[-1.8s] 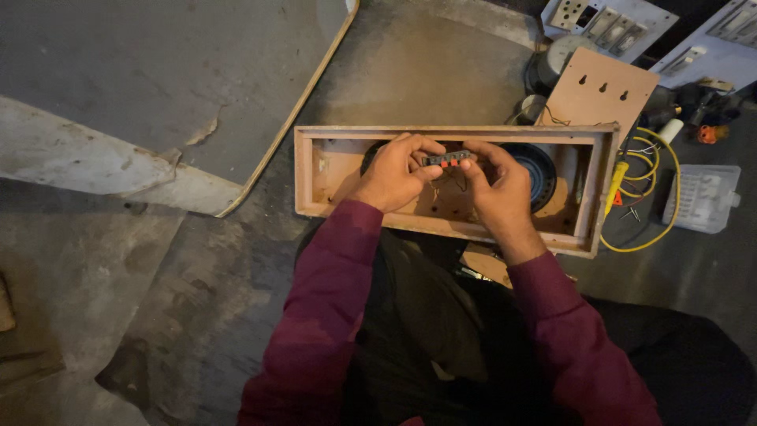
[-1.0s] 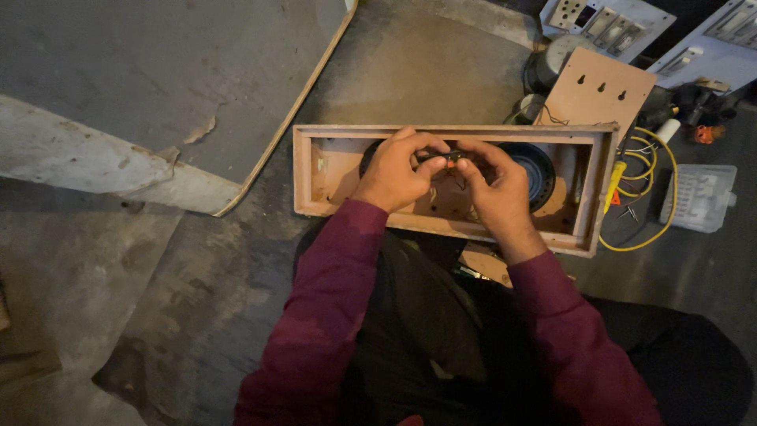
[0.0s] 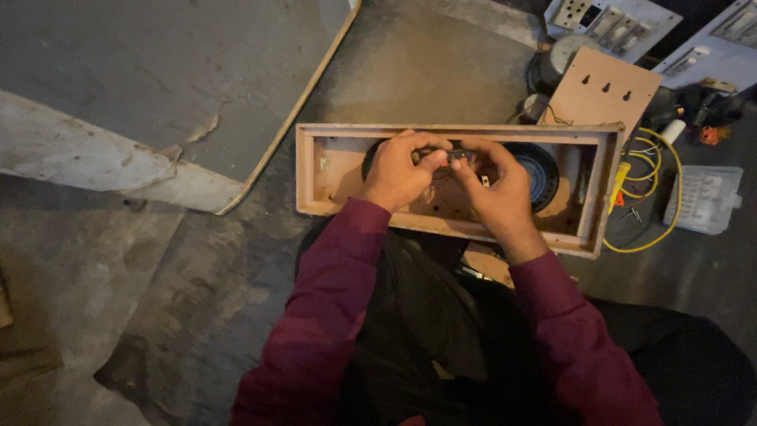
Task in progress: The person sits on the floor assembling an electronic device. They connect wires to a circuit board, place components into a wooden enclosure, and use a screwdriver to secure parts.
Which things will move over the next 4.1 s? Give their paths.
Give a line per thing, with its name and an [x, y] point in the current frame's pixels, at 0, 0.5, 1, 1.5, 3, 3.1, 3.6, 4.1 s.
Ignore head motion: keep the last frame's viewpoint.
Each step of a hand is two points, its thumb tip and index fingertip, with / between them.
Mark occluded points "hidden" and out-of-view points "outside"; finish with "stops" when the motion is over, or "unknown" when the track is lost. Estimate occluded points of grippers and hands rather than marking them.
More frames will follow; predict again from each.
wooden speaker enclosure: [457, 188] [457, 188] [457, 188] [457, 188] [452, 176] [448, 176] [447, 164] [445, 131]
black and red terminal block: [454, 155] [457, 152] [458, 154] [454, 148] [436, 149] [431, 142] [432, 106] [434, 67]
left hand: [444, 156]/[446, 145] [442, 154]/[445, 143] [448, 152]/[449, 143] [440, 148]/[442, 140] [422, 153]/[425, 141] [418, 139]/[416, 130] [459, 180]/[462, 157] [488, 185]/[500, 163]
right hand: [454, 163]/[464, 144] [457, 160]/[467, 138] [451, 164]/[467, 140] [441, 175]/[468, 131] [563, 184]/[578, 164] [566, 190]/[584, 167] [588, 169]/[609, 147] [590, 210]/[605, 202]

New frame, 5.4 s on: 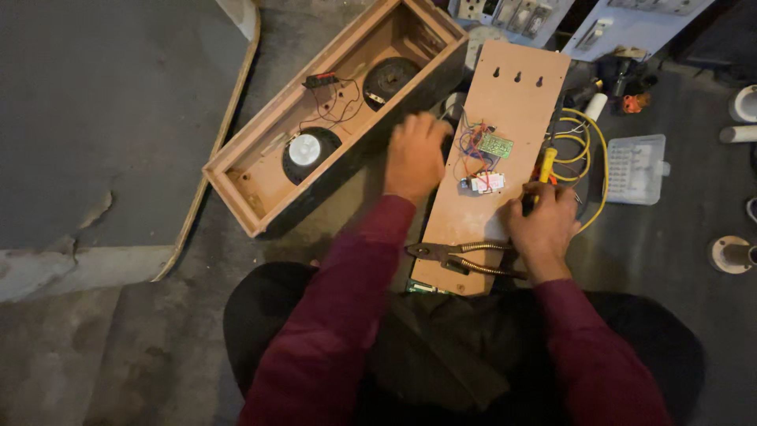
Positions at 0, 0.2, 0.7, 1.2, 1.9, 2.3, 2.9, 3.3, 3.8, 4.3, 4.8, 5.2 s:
circuit board's coloured wires: [466, 138] [466, 138] [469, 135] [464, 157] [467, 175] [465, 171] stops
left hand: [432, 148]/[443, 121] [440, 159]/[455, 115] [450, 130]/[454, 127] [450, 181]/[456, 171] [475, 202]/[479, 192] [474, 197]/[475, 191] [467, 191]/[464, 182] [469, 200]/[470, 192] [472, 210]/[472, 203] [474, 213]/[471, 211] [459, 199]/[459, 194] [462, 196]/[461, 192]
right hand: [515, 202]/[532, 188] [518, 201]/[532, 187] [516, 196]/[529, 187] [503, 194]/[505, 182] [486, 207]/[490, 200] [494, 204]/[496, 193] [452, 258]/[456, 240] [486, 207]/[490, 201] [485, 209]/[492, 206] [478, 211]/[494, 211] [560, 172]/[566, 174] [491, 194]/[490, 186]

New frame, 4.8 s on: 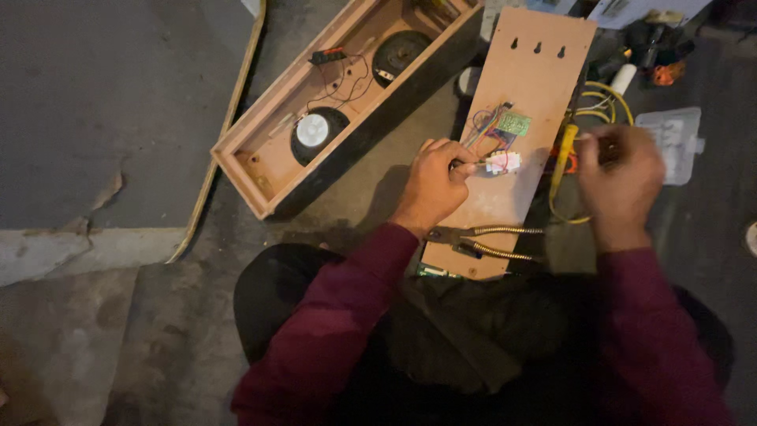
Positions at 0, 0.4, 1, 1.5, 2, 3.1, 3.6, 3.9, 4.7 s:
left hand: [468, 171]/[468, 166] [471, 168]/[470, 164] [474, 180]/[474, 178] [467, 182]/[470, 177] [470, 171]/[470, 168] [472, 185]/[468, 181] [469, 186]/[472, 185] [462, 182]/[465, 177] [482, 180]/[472, 168]
right hand: [579, 139]/[586, 141] [502, 165]/[502, 156] [489, 179]/[498, 175] [513, 167]/[517, 161] [544, 154]/[544, 154] [488, 188]/[488, 179] [485, 186]/[496, 184] [595, 154]/[596, 150] [494, 182]/[492, 172]

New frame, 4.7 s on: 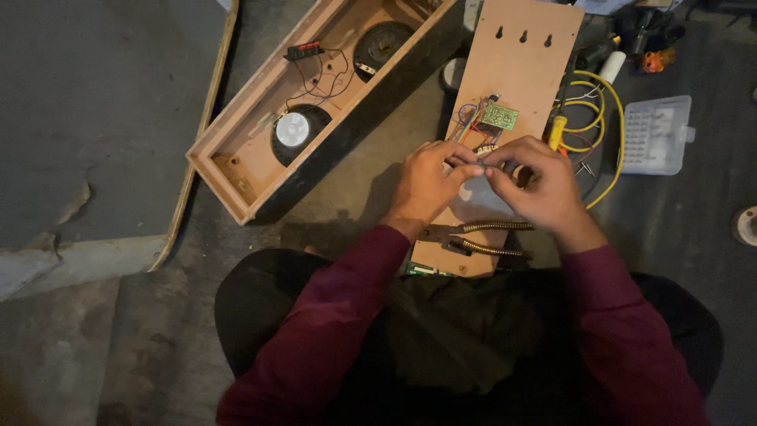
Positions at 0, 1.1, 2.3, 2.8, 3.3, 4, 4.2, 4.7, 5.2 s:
small white electronic module: [485, 150] [485, 150] [485, 150] [485, 150] [485, 150] [485, 150] [485, 150] [485, 150] [495, 164]
left hand: [481, 170]/[470, 157] [476, 159]/[475, 156] [469, 156]/[470, 153] [472, 158]/[470, 155] [474, 163]/[474, 157] [478, 175]/[487, 152] [476, 179]/[485, 156] [460, 175]/[469, 151] [472, 173]/[473, 155]
right hand: [494, 173]/[492, 162] [492, 170]/[492, 161] [542, 139]/[543, 134] [494, 170]/[494, 159] [486, 170]/[489, 161] [488, 176]/[491, 167] [486, 176]/[494, 168] [569, 138]/[575, 136] [505, 163]/[506, 152]

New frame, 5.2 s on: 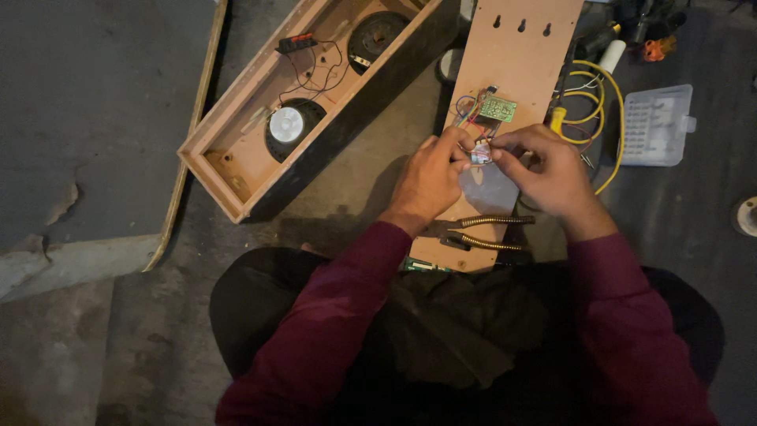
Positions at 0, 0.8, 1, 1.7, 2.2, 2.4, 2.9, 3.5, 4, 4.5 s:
black and red terminal block: [296, 43] [296, 43] [296, 43] [296, 43] [296, 43] [296, 43] [296, 43] [296, 43] [296, 43] [322, 78]
thin dark speaker wires: [316, 71] [316, 71] [316, 71] [316, 71] [316, 71] [316, 71] [316, 71] [316, 71] [340, 70] hidden
left hand: [466, 165]/[466, 147] [458, 174]/[466, 165] [458, 174]/[464, 165] [451, 158]/[454, 148] [450, 138]/[455, 129] [440, 136]/[442, 128] [464, 136]/[457, 125] [357, 61]/[348, 42] [333, 74]/[329, 73] [359, 92]/[347, 101]
right hand: [499, 155]/[499, 144] [506, 155]/[512, 142] [499, 159]/[506, 145] [489, 165]/[494, 153] [477, 156]/[489, 142] [477, 157]/[485, 148] [470, 156]/[477, 134] [477, 149]/[482, 145] [473, 152]/[476, 145] [467, 148]/[470, 142]

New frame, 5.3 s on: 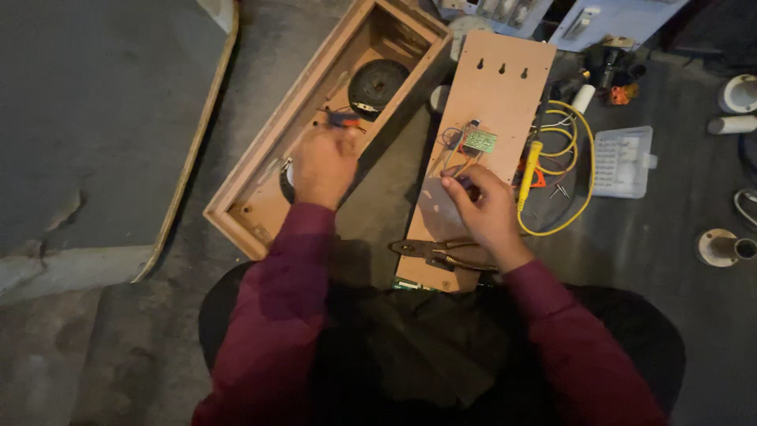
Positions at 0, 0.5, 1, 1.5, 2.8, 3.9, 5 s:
black and red terminal block: [343, 120] [365, 105] stops
circuit board's coloured wires: [452, 156] [448, 156] [447, 158] [450, 158] [423, 133] [425, 143] [437, 123]
thin dark speaker wires: hidden [350, 133] [346, 138] [352, 127] [355, 125] [352, 125] [361, 120]
left hand: [353, 132]/[346, 131] [400, 168]/[404, 165] [331, 152]/[333, 130] [352, 148]/[361, 144] [373, 147]/[373, 140] [373, 154]/[378, 146] [376, 148]/[374, 137]
right hand: [446, 182]/[449, 177] [439, 186]/[444, 177] [441, 187]/[441, 180] [443, 190]/[442, 183] [393, 154]/[394, 148] [393, 160]/[393, 153] [386, 146]/[373, 133]

